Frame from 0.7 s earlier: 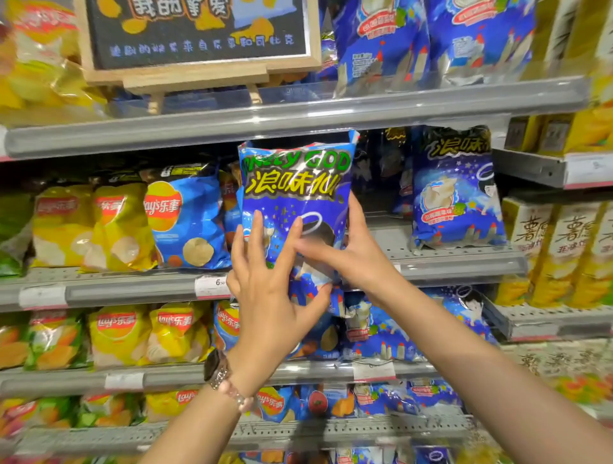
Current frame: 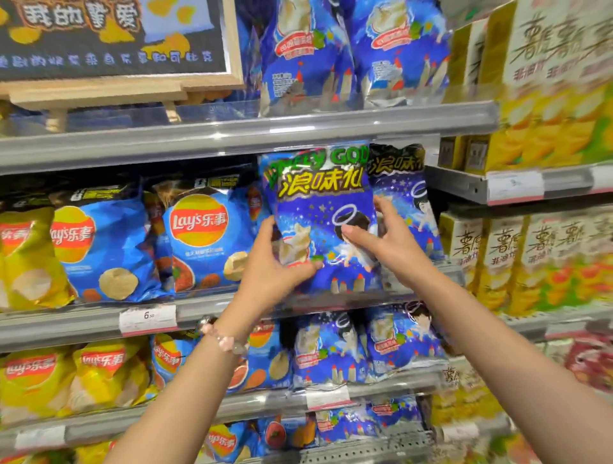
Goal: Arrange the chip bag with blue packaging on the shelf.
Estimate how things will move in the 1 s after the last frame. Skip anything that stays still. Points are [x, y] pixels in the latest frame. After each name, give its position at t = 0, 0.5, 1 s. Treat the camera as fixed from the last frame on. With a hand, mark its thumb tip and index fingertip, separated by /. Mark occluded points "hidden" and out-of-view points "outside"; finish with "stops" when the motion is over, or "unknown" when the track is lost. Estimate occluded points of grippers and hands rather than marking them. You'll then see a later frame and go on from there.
blue Lonely God chip bag: [321, 218] [315, 207] [309, 209]
left hand: [320, 268]/[296, 225] [316, 234]/[280, 198] [309, 248]/[278, 201]
right hand: [340, 232]/[353, 205] [325, 251]/[352, 190] [321, 258]/[348, 204]

